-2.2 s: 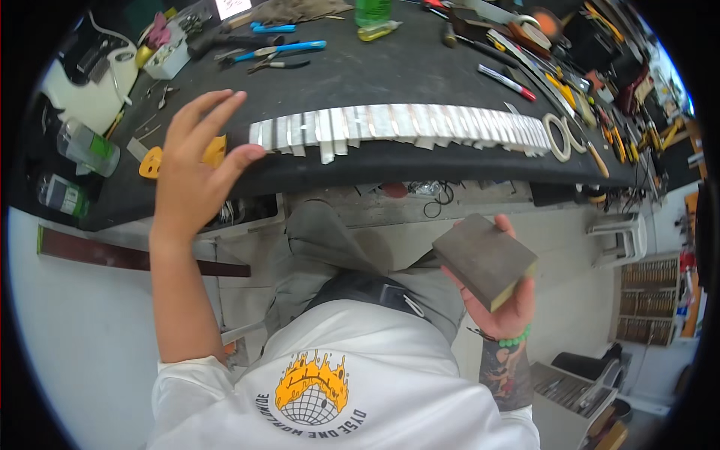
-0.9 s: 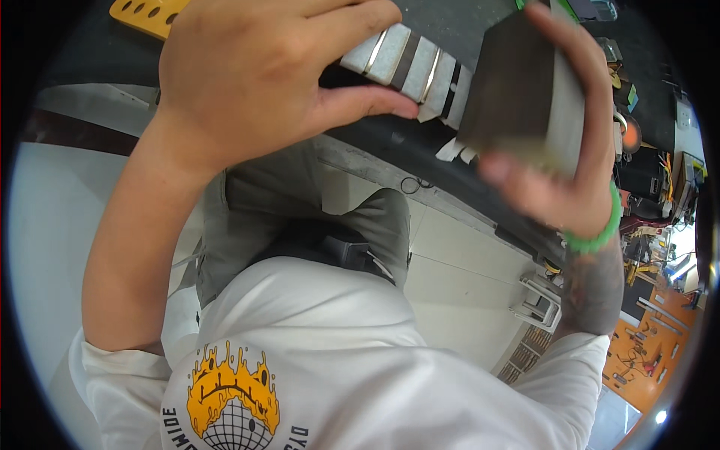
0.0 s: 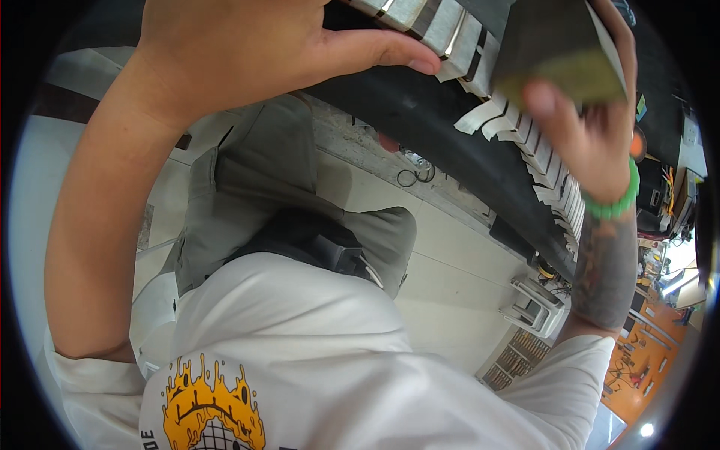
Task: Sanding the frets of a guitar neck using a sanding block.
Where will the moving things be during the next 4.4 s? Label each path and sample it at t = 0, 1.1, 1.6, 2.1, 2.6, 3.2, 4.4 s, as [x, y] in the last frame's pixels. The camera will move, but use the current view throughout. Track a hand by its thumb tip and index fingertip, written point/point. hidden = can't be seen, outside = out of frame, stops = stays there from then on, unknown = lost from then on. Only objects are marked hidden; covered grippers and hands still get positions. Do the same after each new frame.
dark gray sanding block: [556, 47] [539, 75] [553, 43] [557, 47] [546, 77] [539, 80] [545, 51]
left hand: [408, 63]/outside [394, 58]/outside [395, 56]/outside [408, 64]/outside [406, 55]/outside [394, 51]/outside [397, 55]/outside
right hand: [604, 74]/outside [489, 133]/outside [490, 95]/outside [496, 167]/outside [498, 161]/outside unknown

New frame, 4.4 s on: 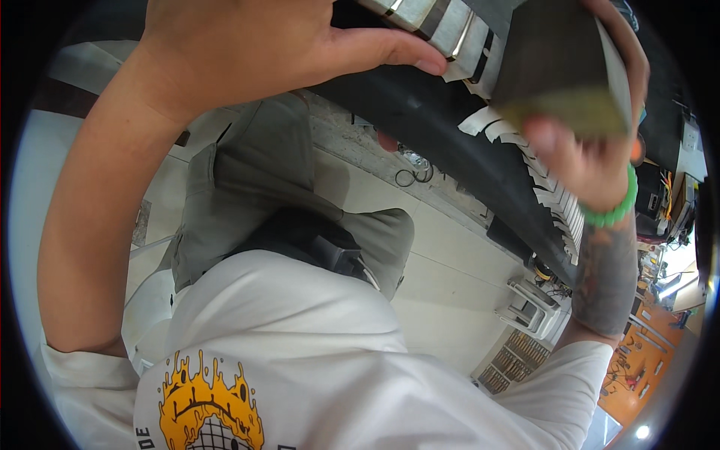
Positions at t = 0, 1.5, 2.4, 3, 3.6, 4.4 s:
dark gray sanding block: [559, 65] [560, 201] [580, 75] [608, 69] [577, 179] [600, 140]
left hand: [411, 59]/outside [359, 60]/outside [366, 68]/outside [368, 59]/outside [358, 68]/outside [389, 58]/outside
right hand: [512, 176]/[581, 3] [476, 257]/[585, 158] [529, 125]/[593, 27] [598, 91]/[610, 28] [501, 265]/[625, 129] [547, 140]/[640, 118]

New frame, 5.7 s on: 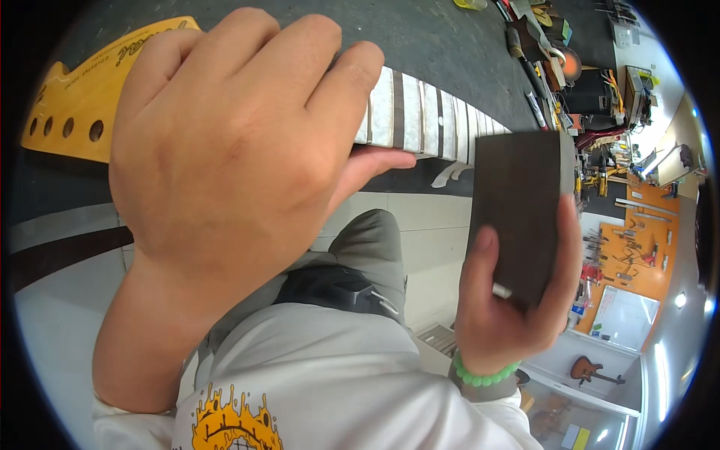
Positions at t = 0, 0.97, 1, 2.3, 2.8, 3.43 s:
dark gray sanding block: [522, 208] [523, 159] [520, 131] [535, 184] [544, 157] [525, 107]
left hand: [361, 146]/[356, 54] [358, 156]/[359, 64] [359, 155]/[359, 63] [363, 160]/[358, 65] [365, 162]/[357, 69] [369, 160]/[361, 70]
right hand: [493, 208]/[559, 169] [503, 186]/[554, 124] [503, 173]/[550, 107] [505, 203]/[571, 156] [518, 185]/[586, 143] [515, 136]/[564, 80]

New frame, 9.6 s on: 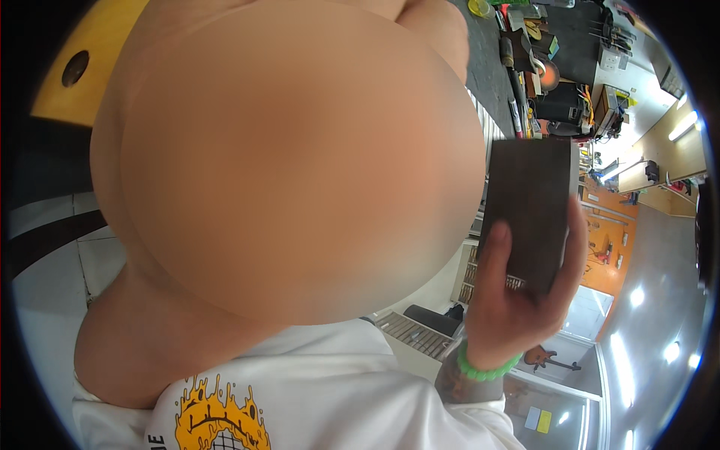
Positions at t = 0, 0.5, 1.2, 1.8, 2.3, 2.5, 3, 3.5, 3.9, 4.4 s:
dark gray sanding block: [530, 207] [525, 221] [534, 146] [526, 217] [518, 231] [527, 127] [533, 129] [525, 121] [509, 215] [514, 215]
right hand: [501, 219]/[566, 189] [493, 234]/[559, 212] [509, 158]/[572, 121] [504, 222]/[570, 192] [484, 248]/[549, 222] [496, 145]/[564, 106] [505, 147]/[577, 120] [505, 126]/[574, 101] [473, 230]/[545, 211] [501, 244]/[542, 210]

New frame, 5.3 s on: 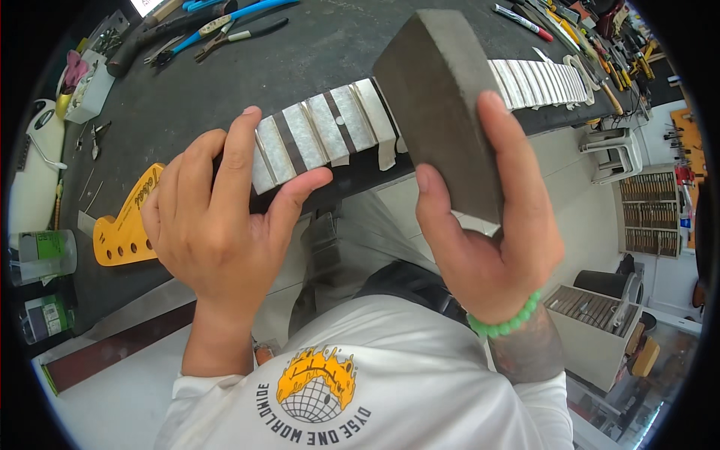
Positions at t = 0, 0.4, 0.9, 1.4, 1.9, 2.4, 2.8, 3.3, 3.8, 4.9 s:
dark gray sanding block: [441, 112] [451, 111] [459, 178] [466, 158] [460, 125] [436, 112] [397, 44] [399, 22] [526, 146] [405, 66]
left hand: [311, 169]/[248, 114] [319, 182]/[253, 115] [312, 179]/[242, 121] [315, 174]/[246, 119] [315, 180]/[246, 124] [313, 185]/[245, 126] [311, 180]/[246, 120] [313, 175]/[250, 120] stops
right hand: [430, 172]/[484, 96] [443, 166]/[495, 80] [449, 237]/[499, 170] [451, 225]/[500, 159] [459, 178]/[506, 96] [440, 167]/[482, 75] [401, 77]/[409, 1] [416, 55]/outside [527, 190]/[592, 140] [419, 123]/[449, 33]

